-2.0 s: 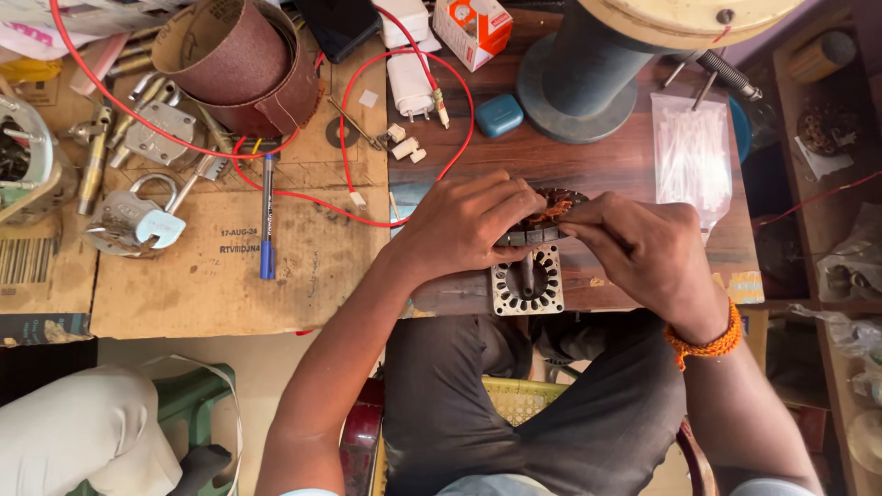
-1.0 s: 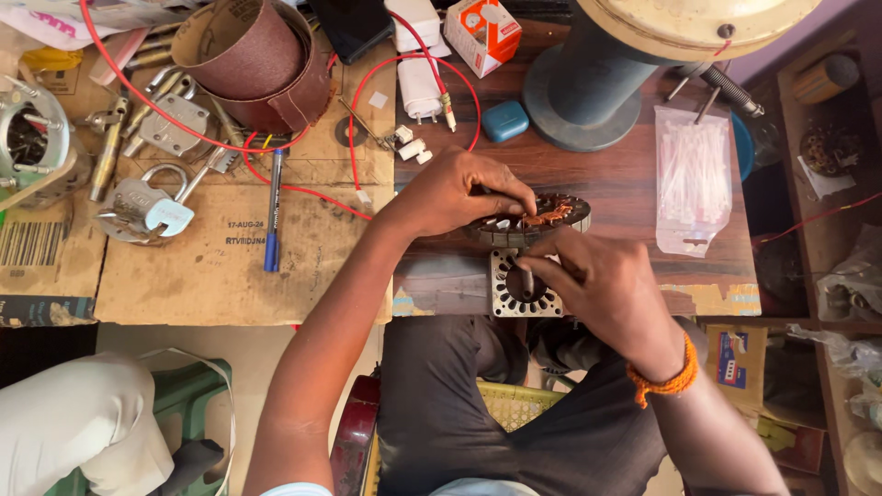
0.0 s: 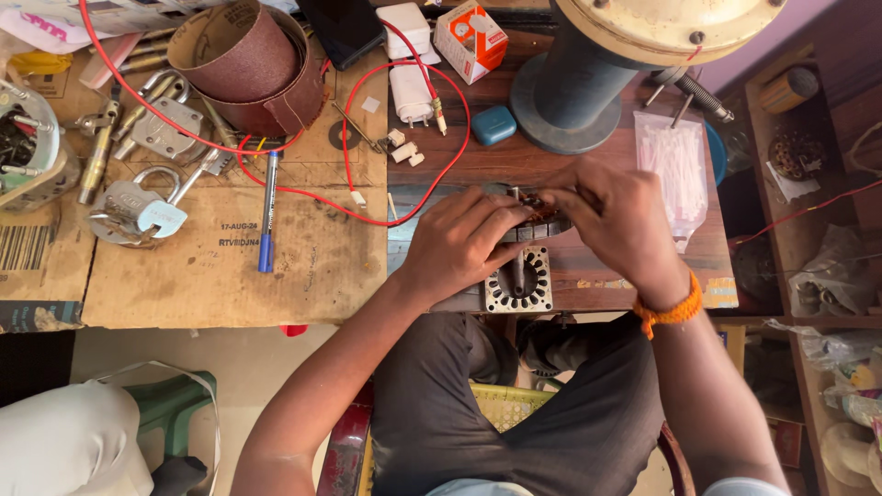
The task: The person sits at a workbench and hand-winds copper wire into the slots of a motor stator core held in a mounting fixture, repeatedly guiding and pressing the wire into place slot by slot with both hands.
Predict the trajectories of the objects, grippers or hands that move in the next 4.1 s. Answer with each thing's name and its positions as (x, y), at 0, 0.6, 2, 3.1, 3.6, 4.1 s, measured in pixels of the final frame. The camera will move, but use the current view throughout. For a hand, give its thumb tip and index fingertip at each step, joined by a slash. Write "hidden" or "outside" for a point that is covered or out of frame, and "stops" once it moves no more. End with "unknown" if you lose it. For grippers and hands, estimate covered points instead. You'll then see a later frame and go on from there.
thin copper winding wire: (539, 197) (525, 216) (542, 180) (554, 274) (560, 228) (545, 173)
left hand: (530, 243)/(525, 211) (522, 208)/(529, 195) (544, 226)/(529, 168) (539, 260)/(531, 219) (547, 257)/(535, 226) (554, 213)/(526, 190)
right hand: (545, 193)/(555, 189) (531, 221)/(546, 209) (545, 177)/(558, 173) (565, 281)/(569, 275) (572, 224)/(583, 220) (551, 171)/(566, 163)

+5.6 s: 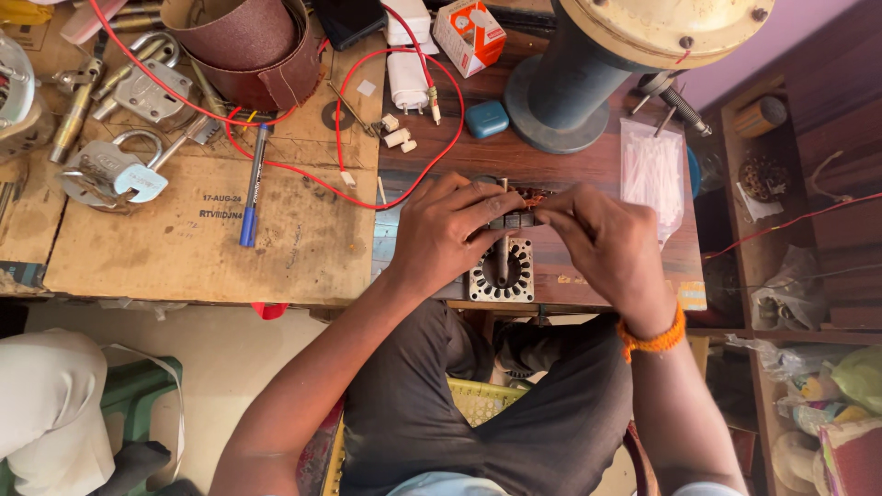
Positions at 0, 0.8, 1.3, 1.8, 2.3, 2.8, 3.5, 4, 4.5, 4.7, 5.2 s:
thin copper winding wire: (535, 211) (513, 203) (492, 249) (550, 226) (527, 171) (512, 217) (556, 225) (564, 192) (518, 150) (518, 169) (497, 239)
left hand: (507, 233)/(519, 197) (506, 196)/(516, 184) (503, 236)/(505, 195) (513, 236)/(519, 198) (530, 222)/(507, 189) (504, 198)/(512, 185) (518, 223)/(529, 180) (522, 226)/(526, 188) (530, 184)/(500, 132) (522, 183)/(521, 162) (507, 201)/(512, 181)
right hand: (546, 214)/(554, 210) (526, 208)/(538, 199) (500, 267)/(499, 259) (564, 231)/(571, 225) (536, 172)/(544, 166) (518, 226)/(533, 216) (572, 235)/(571, 227) (571, 194)/(580, 192) (526, 145)/(529, 141) (527, 169)/(550, 168) (507, 255)/(509, 250)

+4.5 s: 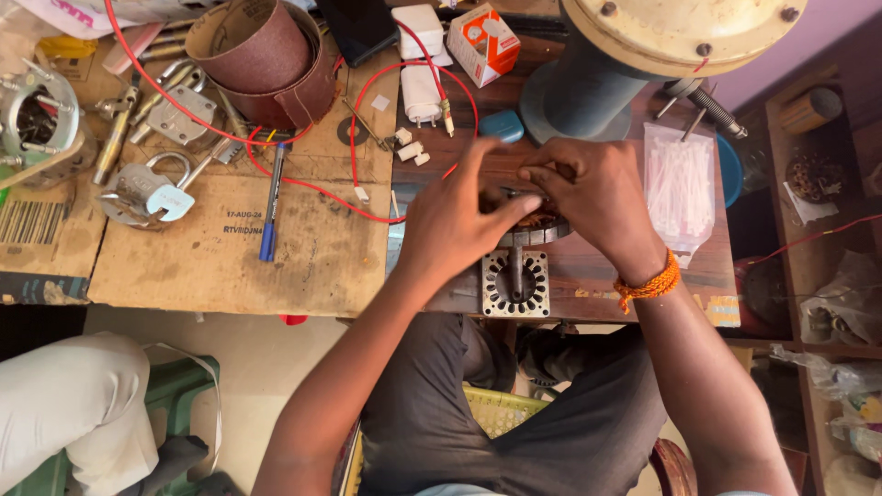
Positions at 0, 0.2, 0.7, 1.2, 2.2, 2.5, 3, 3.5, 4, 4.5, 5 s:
thin copper winding wire: (522, 174) (523, 193) (501, 266) (565, 259) (524, 222) (505, 272) (563, 279) (548, 222) (531, 183) (511, 249) (518, 274)
left hand: (534, 210)/(504, 154) (527, 208)/(526, 185) (510, 228)/(516, 207) (518, 256)/(522, 221) (510, 218)/(520, 206) (500, 227)/(511, 216) (524, 264)/(527, 228) (525, 263)/(528, 231) (535, 210)/(536, 171) (504, 228)/(512, 215) (509, 269)/(510, 221)
right hand: (530, 169)/(534, 164) (532, 193)/(557, 192) (511, 283)/(513, 278) (581, 265)/(586, 261) (534, 229)/(545, 217) (506, 295)/(509, 288) (576, 290)/(574, 284) (556, 218)/(567, 216) (536, 181)/(548, 177) (511, 258)/(522, 247) (524, 289)/(526, 283)

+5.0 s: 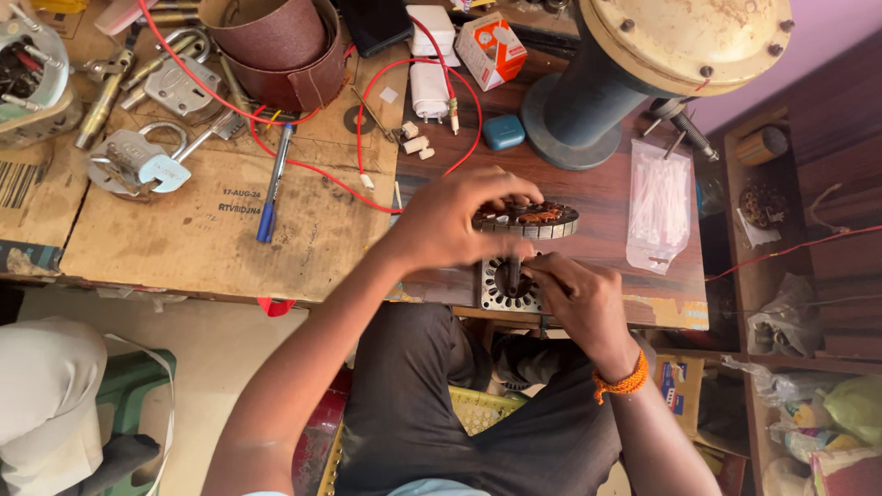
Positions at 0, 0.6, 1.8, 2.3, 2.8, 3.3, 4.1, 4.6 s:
thin copper winding wire: (525, 259) (574, 237) (527, 225) (517, 266) (578, 261) (564, 207) (534, 225) (518, 279)
left hand: (526, 249)/(528, 205) (534, 253)/(550, 214) (522, 214)/(528, 204) (527, 218)/(534, 207) (539, 251)/(535, 215) (535, 248)/(531, 216) (523, 217)/(527, 207) (528, 252)/(527, 215)
right hand: (530, 273)/(532, 267) (585, 240)/(589, 236) (532, 231)/(547, 224) (520, 282)/(521, 276) (589, 271)/(591, 263) (570, 203)/(575, 199) (546, 230)/(556, 221) (525, 298)/(525, 293)

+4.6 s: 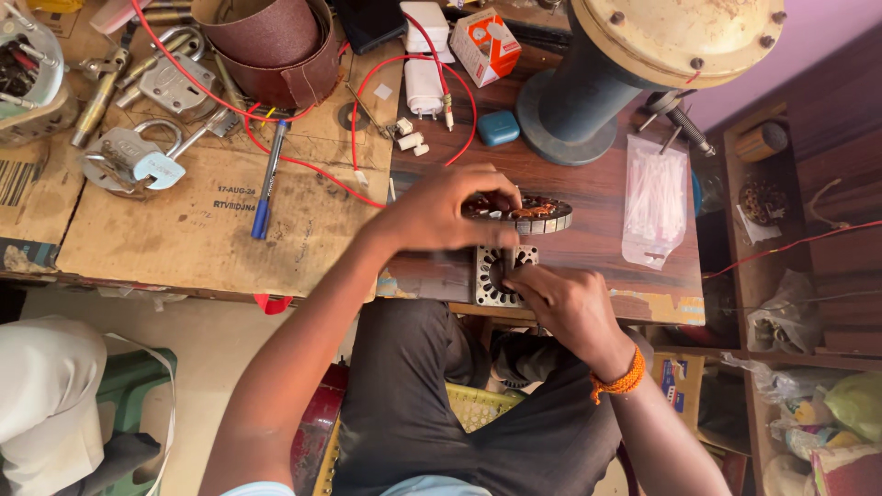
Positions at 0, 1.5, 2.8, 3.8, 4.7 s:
thin copper winding wire: (507, 270) (537, 164) (565, 236) (550, 180) (542, 267)
left hand: (515, 241)/(514, 204) (532, 190)/(528, 171) (529, 247)/(533, 210) (528, 198)/(533, 184) (539, 256)/(549, 212)
right hand: (515, 289)/(514, 284) (545, 162)/(548, 152) (577, 239)/(581, 234) (555, 178)/(565, 169) (553, 275)/(553, 268)

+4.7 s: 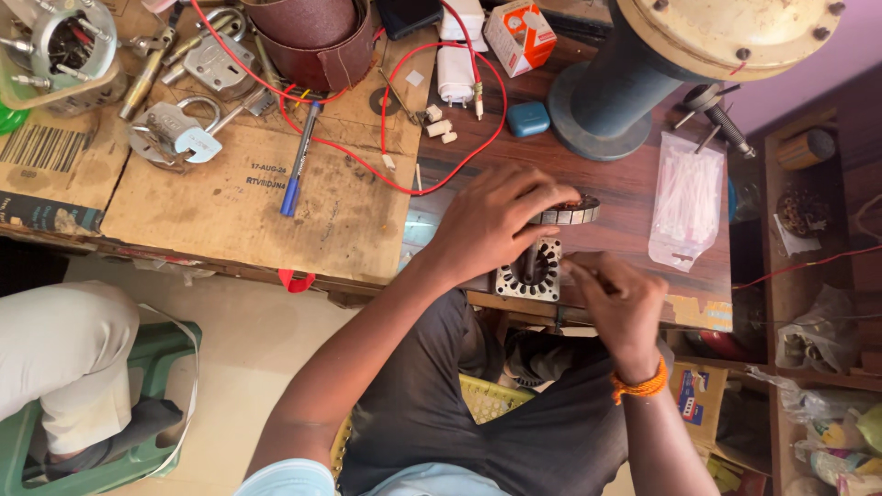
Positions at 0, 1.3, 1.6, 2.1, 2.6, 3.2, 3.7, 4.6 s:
thin copper winding wire: (562, 256) (566, 156) (548, 201) (534, 229) (570, 256) (580, 199) (577, 173) (544, 252)
left hand: (560, 242)/(574, 196) (567, 176)/(567, 143) (539, 192)/(552, 182) (533, 199)/(542, 189) (556, 241)/(572, 203) (552, 239)/(559, 203) (560, 191)/(563, 173) (535, 203)/(547, 194)
right hand: (573, 265)/(574, 258) (570, 156)/(580, 149) (561, 205)/(570, 195) (542, 240)/(550, 230) (576, 266)/(577, 257) (590, 194)/(594, 188) (583, 172)/(593, 167) (556, 275)/(549, 262)

